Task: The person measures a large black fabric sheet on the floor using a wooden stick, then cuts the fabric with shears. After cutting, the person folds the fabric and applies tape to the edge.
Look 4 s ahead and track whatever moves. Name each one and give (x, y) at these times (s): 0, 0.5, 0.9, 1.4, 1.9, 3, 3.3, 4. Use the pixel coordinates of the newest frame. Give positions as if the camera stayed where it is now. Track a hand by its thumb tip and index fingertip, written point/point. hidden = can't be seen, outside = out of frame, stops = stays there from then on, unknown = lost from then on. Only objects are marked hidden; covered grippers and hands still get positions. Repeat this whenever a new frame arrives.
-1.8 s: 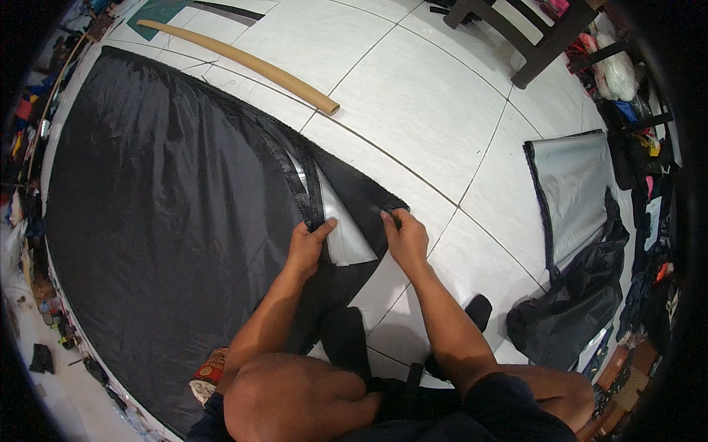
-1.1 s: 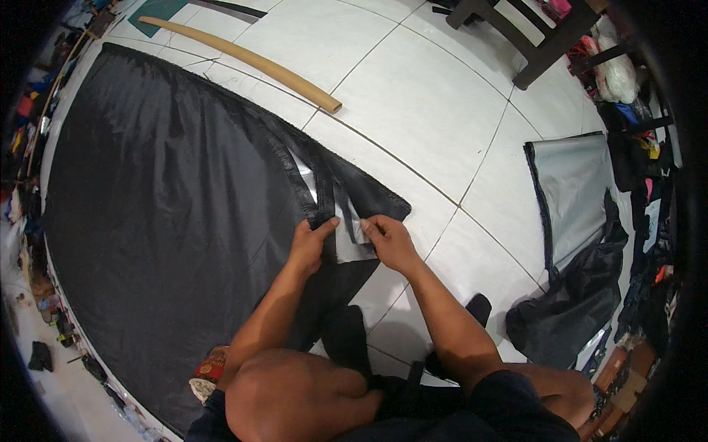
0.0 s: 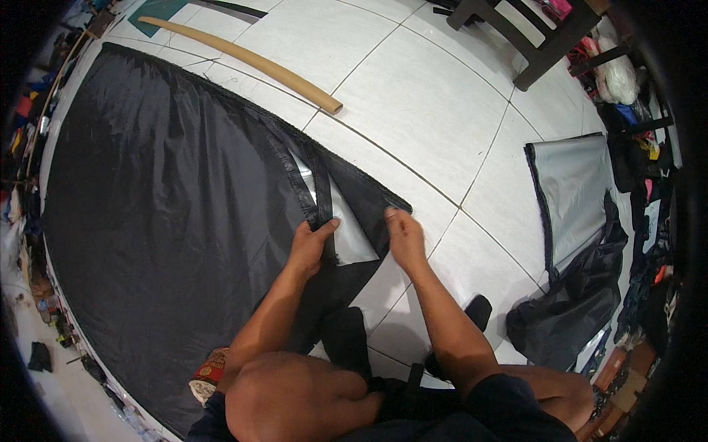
right hand: (389, 210)/(387, 221) (350, 236)/(356, 235) (390, 212)/(397, 208) (380, 216)/(377, 221) (351, 233)/(355, 231) (357, 226)/(358, 229) (394, 209)/(399, 206) (403, 206)/(401, 212)

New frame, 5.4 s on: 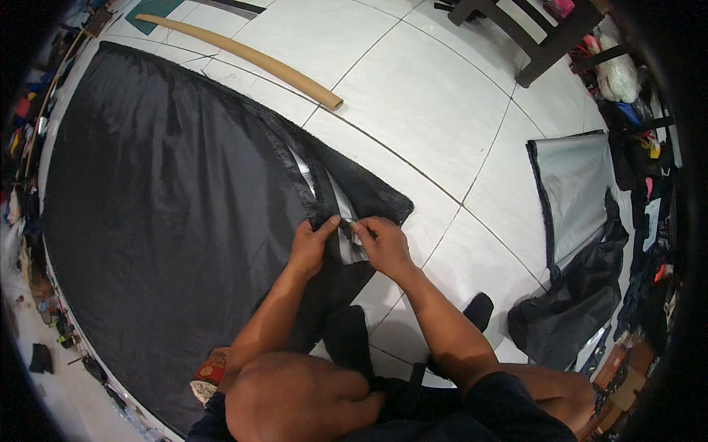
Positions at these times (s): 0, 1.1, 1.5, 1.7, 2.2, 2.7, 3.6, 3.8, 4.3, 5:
right hand: (355, 226)/(359, 230) (379, 207)/(389, 210) (392, 203)/(404, 199) (346, 232)/(356, 224) (383, 209)/(393, 204) (345, 234)/(353, 230) (343, 236)/(355, 227) (360, 217)/(361, 225) (344, 230)/(354, 224) (341, 233)/(352, 228)

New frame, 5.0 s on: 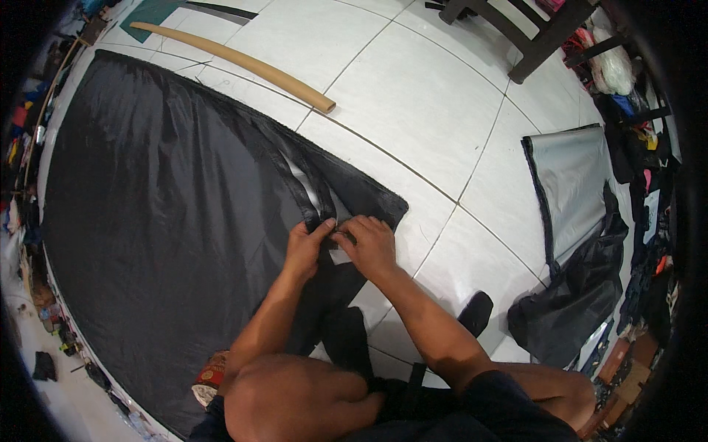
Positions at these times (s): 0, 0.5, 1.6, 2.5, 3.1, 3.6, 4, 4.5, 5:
large black fabric sheet: (179, 223) (182, 226) (181, 225) (181, 223) (181, 219) (150, 225) (170, 219) stops
left hand: (331, 222)/(333, 223) (328, 218)/(332, 220) (323, 216)/(328, 221) (303, 213)/(291, 196) (321, 221)/(298, 189) (323, 219)/(297, 189) (284, 241)/(253, 221) (299, 248)/(265, 226) (303, 254)/(272, 230)
right hand: (336, 236)/(347, 231) (356, 218)/(357, 228) (370, 215)/(373, 213) (393, 212)/(398, 208) (321, 214)/(322, 178) (343, 212)/(344, 178) (378, 209)/(374, 183) (393, 214)/(383, 185) (400, 220)/(392, 191)

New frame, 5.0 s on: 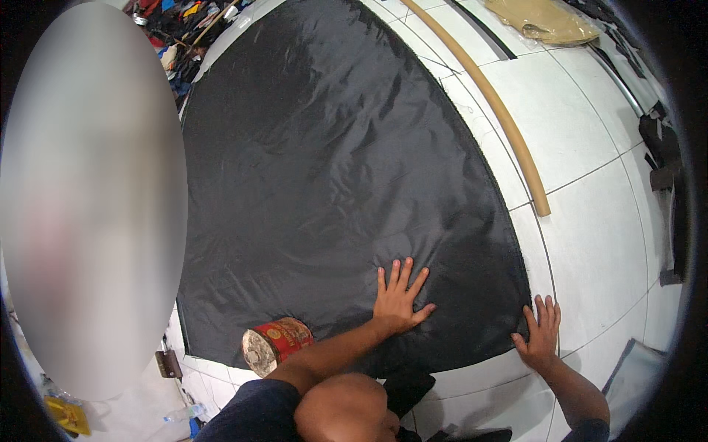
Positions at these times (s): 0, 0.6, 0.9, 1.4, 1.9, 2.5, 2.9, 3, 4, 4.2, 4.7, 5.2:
left hand: (432, 306)/(425, 268) (431, 304)/(423, 268) (468, 338)/(458, 311) outside (153, 418)/(163, 419) (128, 368)/(132, 376) (108, 280)/(111, 286) (108, 247)/(109, 252) (120, 157)/(128, 160) (119, 174)/(121, 180) (119, 184)/(124, 193) (118, 151)/(124, 154)
right hand: (515, 337)/(529, 310) (518, 333)/(533, 302) (530, 421)/(547, 390) outside outside (153, 160)/(176, 152) (118, 116)/(132, 113) (126, 152)/(139, 157) (133, 270)/(138, 286) (144, 147)/(147, 158) (158, 63)/(169, 60) (119, 120)/(123, 118)

